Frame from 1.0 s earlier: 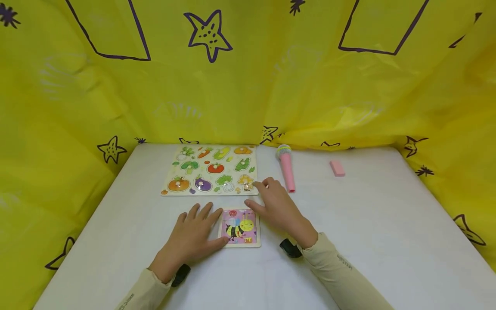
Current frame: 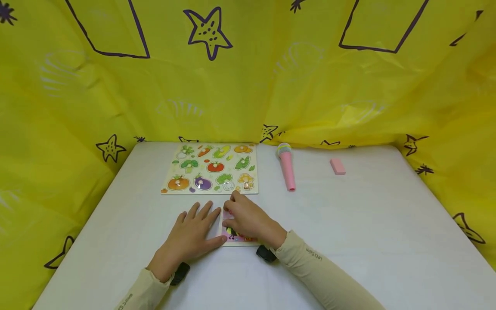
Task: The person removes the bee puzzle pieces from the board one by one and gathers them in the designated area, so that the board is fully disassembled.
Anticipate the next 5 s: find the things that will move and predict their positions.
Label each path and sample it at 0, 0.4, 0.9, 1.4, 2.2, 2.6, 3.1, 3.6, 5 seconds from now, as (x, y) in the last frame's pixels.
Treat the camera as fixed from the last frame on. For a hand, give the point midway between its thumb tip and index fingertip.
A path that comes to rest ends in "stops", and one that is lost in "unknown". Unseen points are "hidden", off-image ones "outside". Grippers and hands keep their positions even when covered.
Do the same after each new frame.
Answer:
pink corner puzzle piece: (227, 214) (227, 214) (227, 213) (227, 213) (257, 207) (287, 202) (308, 201) stops
right hand: (227, 219) (227, 219) (227, 219) (228, 213) (261, 204) (294, 199) (313, 197) (314, 197) (277, 203)

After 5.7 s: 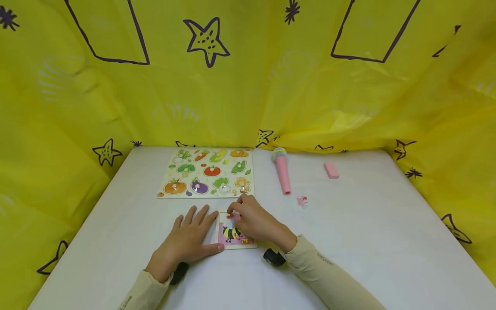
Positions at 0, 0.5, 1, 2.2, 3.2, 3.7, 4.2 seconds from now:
pink puzzle piece with red marking: (234, 216) (232, 215) (232, 217) (276, 199) (316, 193) (316, 200) (316, 200)
right hand: (235, 220) (233, 222) (233, 222) (280, 200) (323, 191) (324, 199) (322, 201)

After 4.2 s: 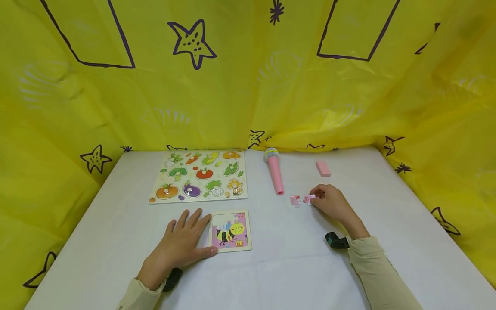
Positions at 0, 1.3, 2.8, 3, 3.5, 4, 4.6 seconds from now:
pink corner puzzle piece with yellow tab: (240, 219) (240, 219) (240, 220) (240, 219) (239, 221) (277, 198) (319, 193)
right hand: (315, 199) (295, 193) (240, 226) (241, 221) (243, 217) (282, 193) (324, 190)

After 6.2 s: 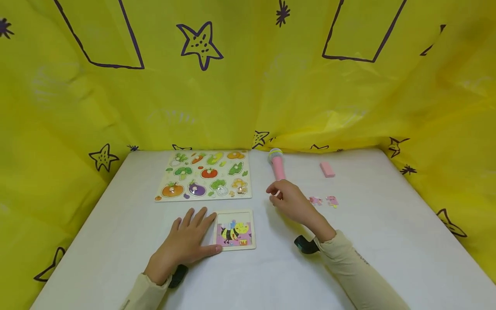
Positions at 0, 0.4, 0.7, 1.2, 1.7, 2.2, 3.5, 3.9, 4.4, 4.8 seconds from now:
bee tail puzzle piece: (223, 230) (223, 230) (223, 230) (222, 228) (222, 228) (221, 226) (287, 211) (297, 215) (303, 215) (304, 216)
right hand: (274, 196) (246, 207) (229, 219) (224, 229) (224, 231) (221, 229) (294, 209) (305, 211) (313, 214) (314, 214)

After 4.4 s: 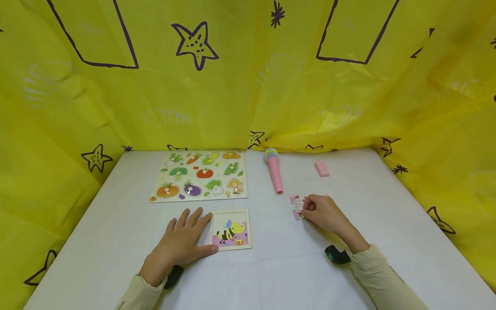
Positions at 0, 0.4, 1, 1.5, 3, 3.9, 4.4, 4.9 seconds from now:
bee body and blue wing puzzle piece: (230, 229) (230, 229) (230, 229) (230, 229) (227, 230) (269, 216) (298, 212) (316, 214)
right hand: (308, 213) (309, 213) (268, 213) (235, 227) (232, 225) (277, 212) (304, 207) (323, 208)

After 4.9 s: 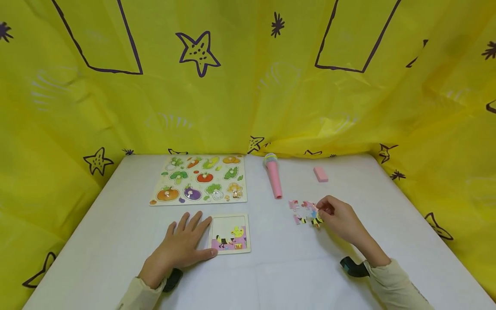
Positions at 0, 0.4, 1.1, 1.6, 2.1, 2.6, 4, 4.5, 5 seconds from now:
yellow bee face puzzle piece: (239, 232) (239, 232) (239, 232) (239, 232) (239, 232) (237, 232) (242, 228) (253, 224) (269, 223)
right hand: (322, 212) (321, 212) (319, 214) (295, 210) (245, 228) (237, 237) (246, 225) (259, 222) (275, 221)

